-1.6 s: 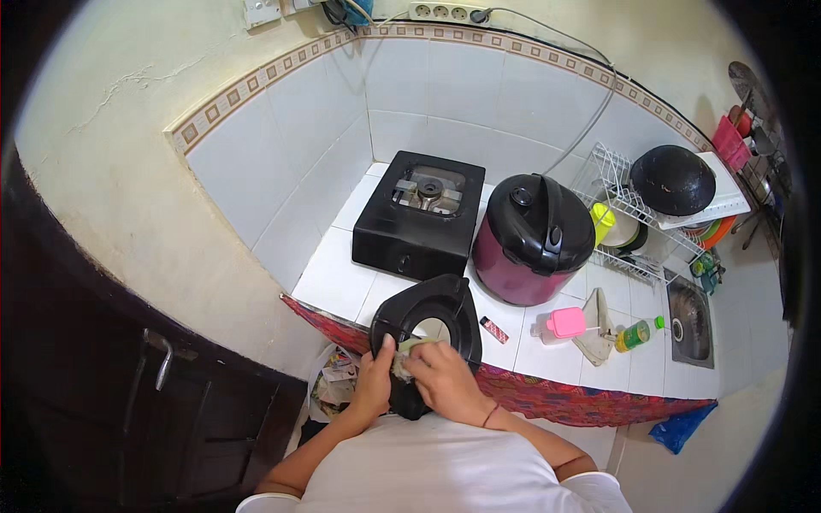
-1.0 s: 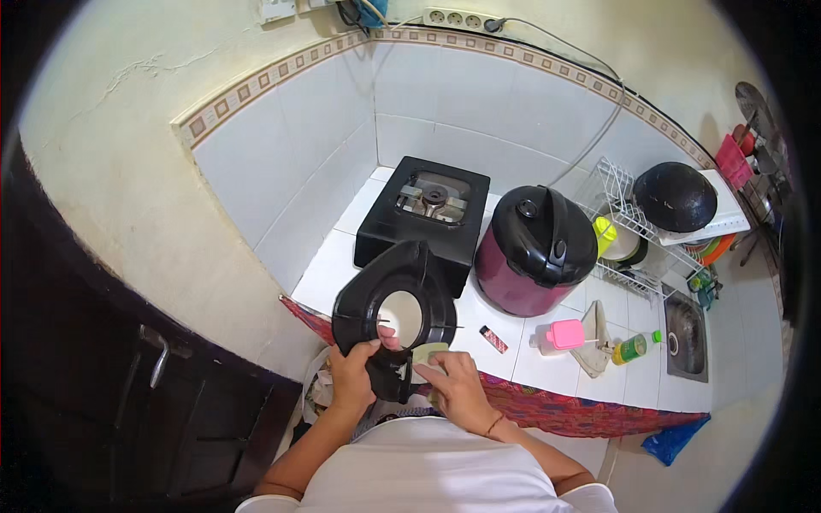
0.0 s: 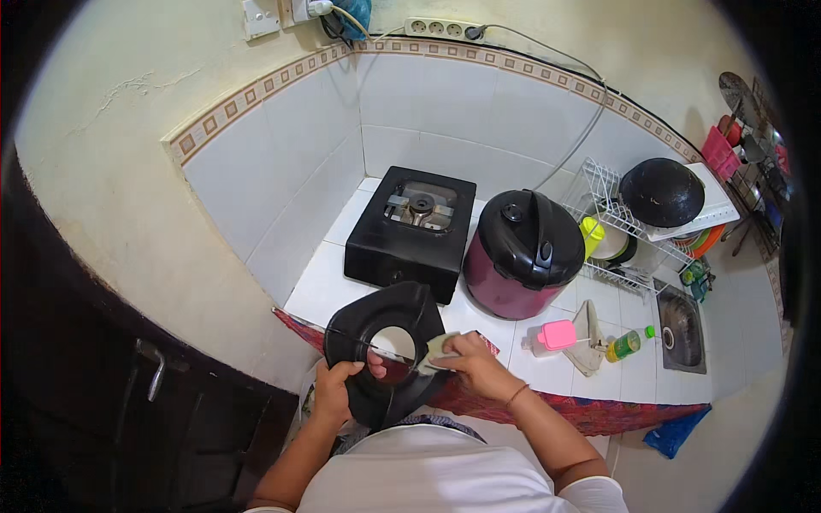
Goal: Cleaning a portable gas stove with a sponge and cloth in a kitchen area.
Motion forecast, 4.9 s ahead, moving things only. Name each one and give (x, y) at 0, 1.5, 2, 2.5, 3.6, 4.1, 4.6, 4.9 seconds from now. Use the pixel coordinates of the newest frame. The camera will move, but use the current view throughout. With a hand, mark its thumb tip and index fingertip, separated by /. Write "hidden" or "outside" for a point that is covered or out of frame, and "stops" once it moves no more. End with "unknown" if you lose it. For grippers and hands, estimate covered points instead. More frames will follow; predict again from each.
black stove pan support tray: (387, 353) (399, 361) (400, 381) (405, 379) (402, 374) (392, 349) (408, 340) (371, 332)
yellowish-green cleaning cloth: (437, 353) (370, 385) (375, 351) (396, 331) (423, 346) (429, 408) (390, 343) (405, 378)
left hand: (357, 366)/(371, 352) (346, 348)/(388, 353) (362, 364)/(390, 365) (376, 403)/(398, 381) (370, 397)/(395, 382) (375, 382)/(390, 368) (364, 344)/(399, 340) (318, 322)/(358, 311)
right hand: (462, 366)/(437, 358) (390, 407)/(365, 407) (399, 368)/(379, 359) (409, 351)/(392, 334) (432, 357)/(420, 341) (422, 394)/(411, 395) (408, 367)/(390, 344) (425, 397)/(399, 380)

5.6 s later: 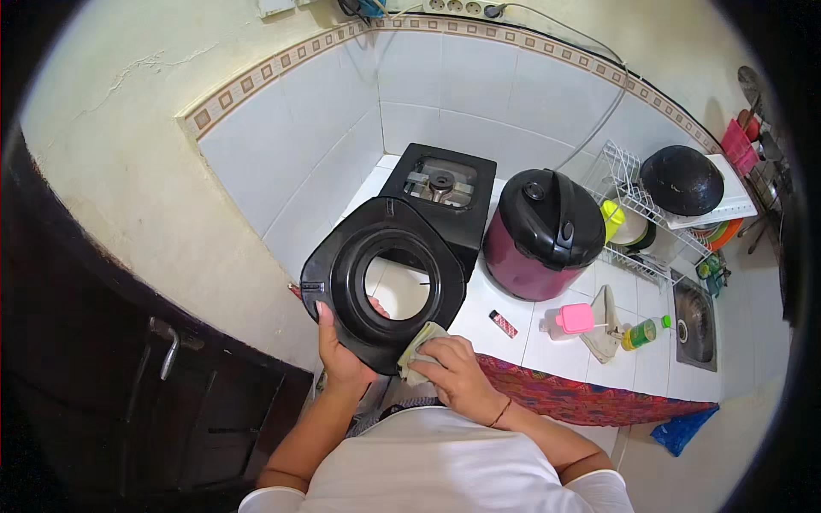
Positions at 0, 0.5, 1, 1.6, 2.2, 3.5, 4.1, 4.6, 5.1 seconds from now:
black stove pan support tray: (386, 283) (382, 290) (387, 302) (414, 319) (399, 314) (428, 357) (427, 368) (422, 348) (404, 328)
yellowish-green cleaning cloth: (421, 353) (431, 345) (462, 319) (470, 284) (469, 326) (433, 314) (398, 319) (489, 273) (464, 309)
left hand: (314, 302)/(364, 296) (314, 315)/(361, 308) (317, 319)/(361, 311) (334, 330)/(385, 323) (325, 317)/(371, 310) (392, 338)/(418, 335) (391, 334)/(416, 341) (382, 324)/(407, 339) (342, 306)/(379, 314)
right hand: (440, 372)/(418, 359) (445, 357)/(429, 343) (476, 324)/(466, 303) (478, 295)/(477, 271) (471, 319)/(473, 302) (440, 336)/(428, 324) (423, 323)/(407, 301) (514, 256)/(497, 256) (470, 277)/(470, 281)

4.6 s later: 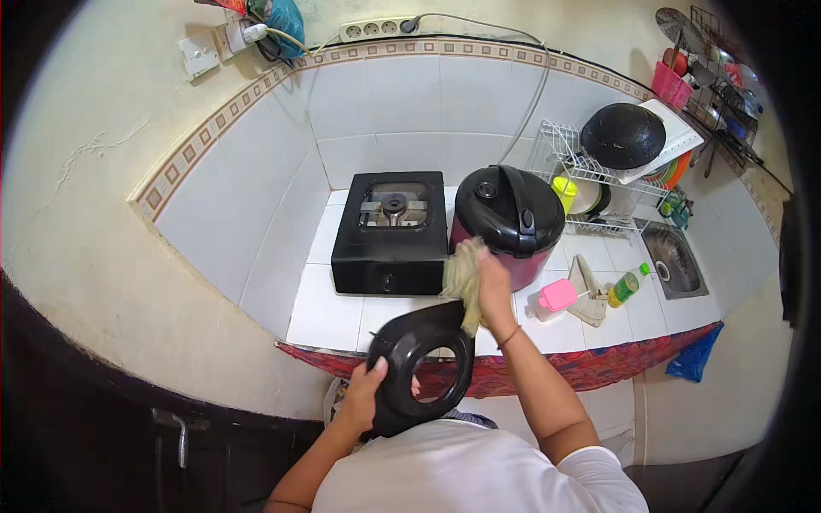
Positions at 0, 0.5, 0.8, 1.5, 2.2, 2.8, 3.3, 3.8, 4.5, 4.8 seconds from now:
black stove pan support tray: (422, 368) (398, 355) (377, 346) (370, 334) (385, 316) (371, 319) (527, 319) (612, 350) (660, 315) (651, 301)
yellowish-green cleaning cloth: (462, 280) (448, 320) (413, 306) (429, 336) (354, 340) (407, 370) (547, 382) (616, 421) (643, 365) (634, 349)
left hand: (377, 357)/(405, 364) (334, 351)/(371, 348) (317, 348)/(354, 341) (331, 355)/(354, 334) (316, 336)/(365, 325) (305, 330)/(345, 320) (493, 379)/(495, 332) (597, 406)/(609, 375) (520, 337)/(523, 306) (487, 335)/(479, 308)
right hand: (481, 257)/(465, 262) (445, 289)/(446, 292) (421, 321)/(419, 293) (426, 329)/(420, 314) (372, 383)/(342, 354) (429, 374)/(415, 365) (560, 340)/(539, 359) (620, 376)/(606, 376) (664, 342)/(657, 340) (655, 325)/(648, 323)

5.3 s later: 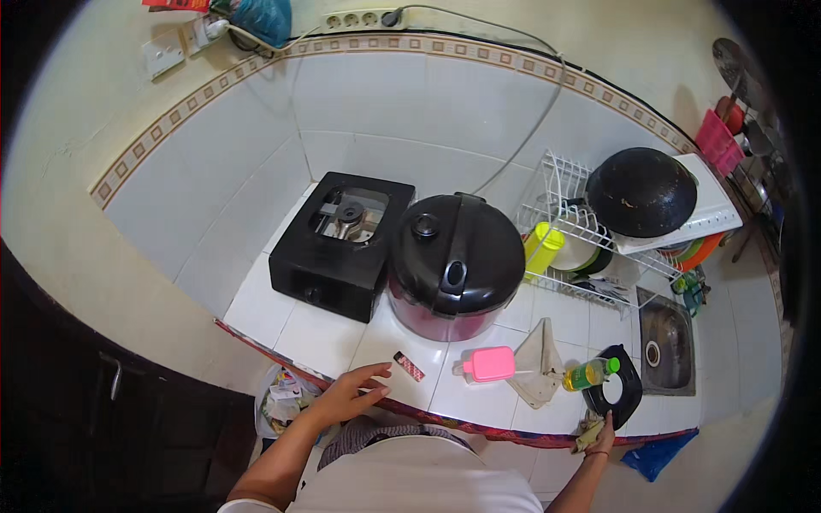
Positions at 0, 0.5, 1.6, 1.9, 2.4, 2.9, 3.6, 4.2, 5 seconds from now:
yellowish-green cleaning cloth: (589, 432) (592, 447) (302, 258) (294, 241) (315, 220) (326, 202) (387, 200) (356, 186) (405, 192)
left hand: (387, 391)/(390, 364) (385, 378)/(393, 355) (270, 293)/(271, 286) (281, 274)/(278, 263) (288, 271)/(286, 267) (285, 273)/(285, 273) stops
right hand: (611, 409)/(597, 410) (614, 434)/(601, 427) (311, 268)/(306, 255) (297, 255)/(293, 242) (311, 228)/(308, 217) (326, 203)/(328, 199) (392, 191)/(392, 185) (368, 191)/(361, 186) (407, 197)/(406, 193)

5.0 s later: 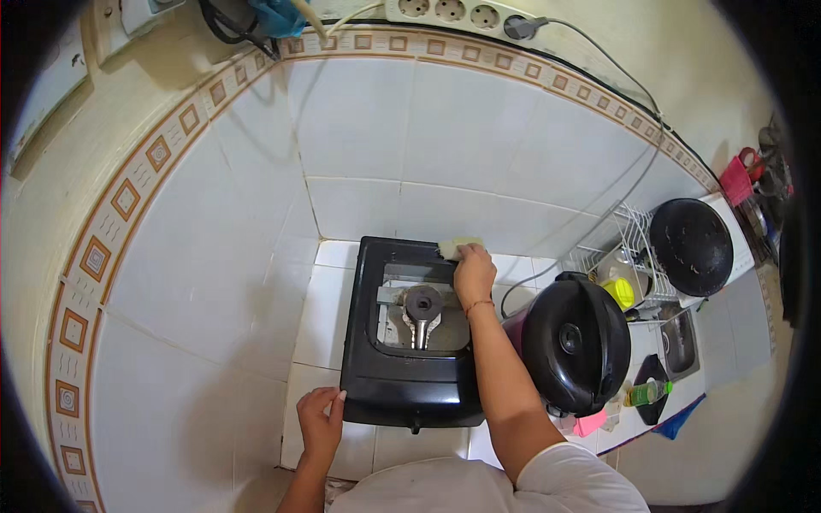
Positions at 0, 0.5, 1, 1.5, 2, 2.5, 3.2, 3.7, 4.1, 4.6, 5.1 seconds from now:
yellowish-green cleaning cloth: (458, 248) (466, 251) (473, 339) (432, 245) (465, 255) (435, 366) (450, 356) (363, 347) (470, 315) (396, 248) (392, 380)
right hand: (464, 254)/(458, 248) (477, 262)/(468, 251) (484, 359)/(478, 338) (433, 247)/(430, 242) (466, 270)/(463, 260) (441, 387)/(433, 371) (457, 377)/(447, 364) (383, 367)/(368, 355) (481, 326)/(475, 313) (403, 251)/(401, 248) (417, 395)/(394, 385)

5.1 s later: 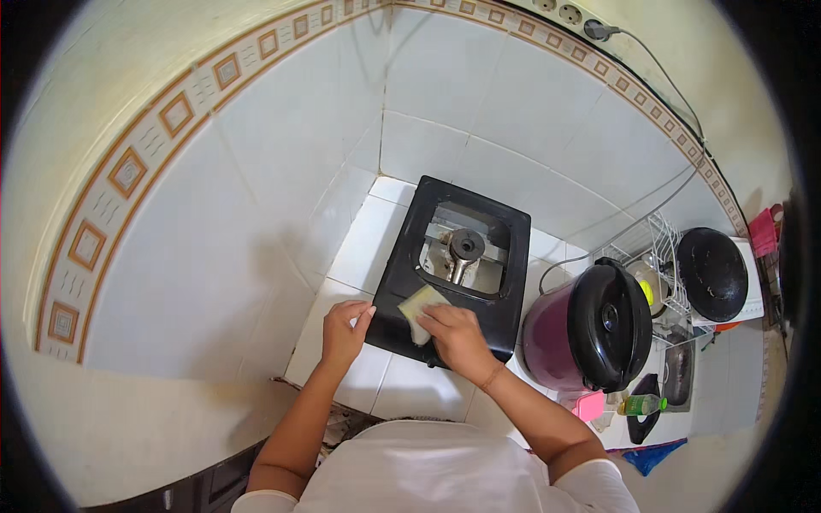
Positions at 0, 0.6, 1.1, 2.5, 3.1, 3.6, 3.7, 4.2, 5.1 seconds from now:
yellowish-green cleaning cloth: (421, 312) (381, 321) (382, 327) (421, 346) (457, 361) (448, 362) (463, 357) (469, 348) (477, 331)
left hand: (371, 310)/(368, 306) (312, 377)/(307, 367) (315, 421)/(310, 413) (336, 417)/(332, 408) (321, 463)/(316, 456) (339, 467)/(334, 459) (341, 470)/(336, 463) (364, 464)/(360, 457) (358, 417)/(354, 410)
right hand: (440, 332)/(422, 316) (382, 348)/(369, 338) (390, 349)/(376, 343) (437, 365)/(421, 361) (473, 374)/(458, 361) (461, 377)/(447, 362) (478, 371)/(465, 355) (478, 362)/(472, 343) (489, 327)/(482, 317)

